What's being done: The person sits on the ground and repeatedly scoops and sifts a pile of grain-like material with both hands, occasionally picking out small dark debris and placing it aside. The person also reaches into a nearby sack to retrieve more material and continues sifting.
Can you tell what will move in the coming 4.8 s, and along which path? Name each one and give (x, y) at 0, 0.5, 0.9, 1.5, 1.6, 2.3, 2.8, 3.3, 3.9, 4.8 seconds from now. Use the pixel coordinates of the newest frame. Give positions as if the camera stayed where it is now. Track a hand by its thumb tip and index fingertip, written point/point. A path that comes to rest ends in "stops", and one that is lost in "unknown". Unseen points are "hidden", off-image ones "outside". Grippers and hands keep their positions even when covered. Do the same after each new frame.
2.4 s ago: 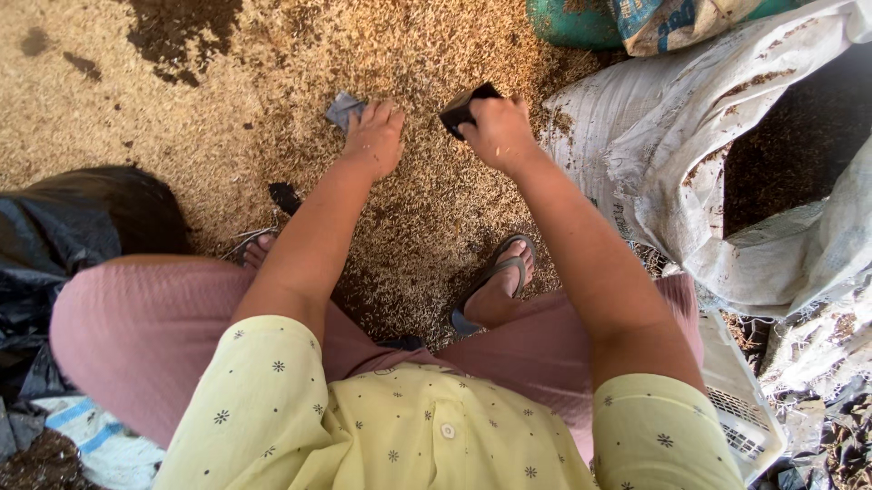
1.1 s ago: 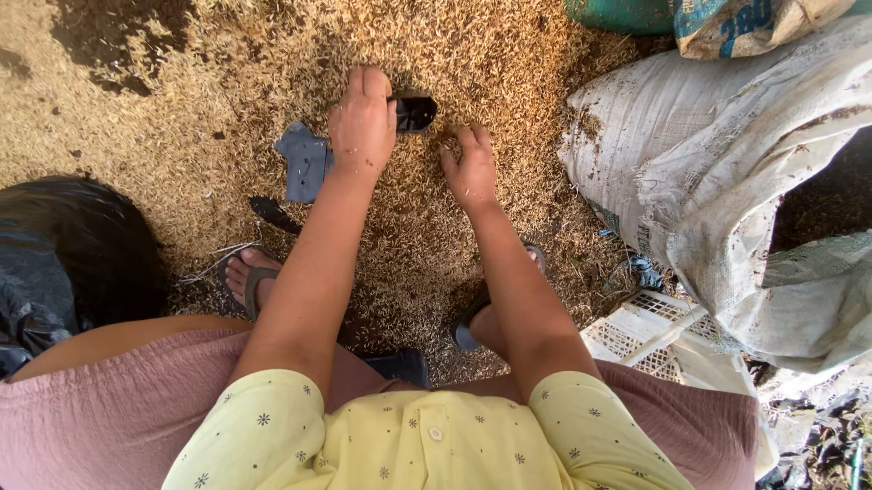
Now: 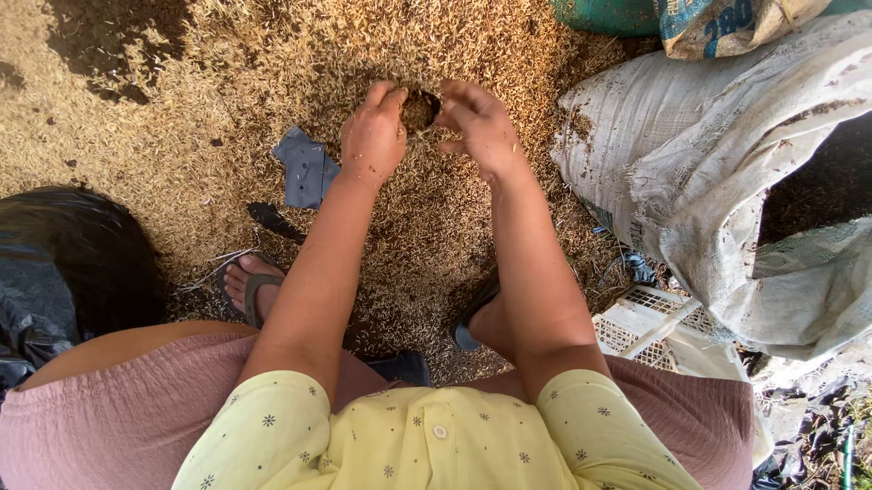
left hand: (394, 128)/(401, 98) (398, 107)/(399, 100) (398, 112)/(409, 95) (396, 116)/(405, 98) (394, 111)/(403, 94) (414, 101)/(399, 88) (404, 89)/(398, 97) (407, 97)/(409, 105) (400, 112)/(402, 98) (398, 106)/(394, 105)
right hand: (458, 103)/(455, 85) (445, 163)/(456, 125) (468, 105)/(475, 83) (421, 123)/(404, 125) (420, 125)/(403, 127) (712, 35)/(699, 9) (453, 157)/(468, 126) (473, 88)/(478, 72) (454, 127)/(456, 121) (411, 108)/(418, 95)

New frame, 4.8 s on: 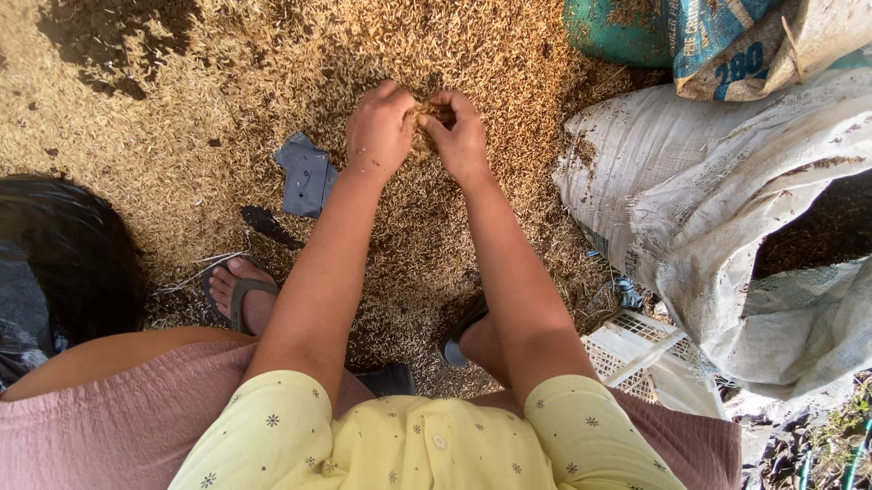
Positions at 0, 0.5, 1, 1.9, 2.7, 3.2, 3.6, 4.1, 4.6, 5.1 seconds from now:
left hand: (414, 113)/(410, 112) (416, 137)/(406, 145) (417, 118)/(402, 112) (417, 118)/(407, 113) (423, 102)/(423, 102) (421, 97)/(407, 103) (405, 161)/(400, 147) (420, 170)/(422, 156) (422, 160)/(418, 156) (408, 128)/(401, 126)
right hand: (427, 116)/(435, 104) (421, 145)/(441, 105) (431, 149)/(452, 122) (434, 147)/(444, 132) (471, 119)/(475, 96) (476, 177)/(485, 160) (495, 170)/(505, 163) (475, 130)/(469, 118) (426, 132)/(421, 137) (420, 117)/(424, 103)

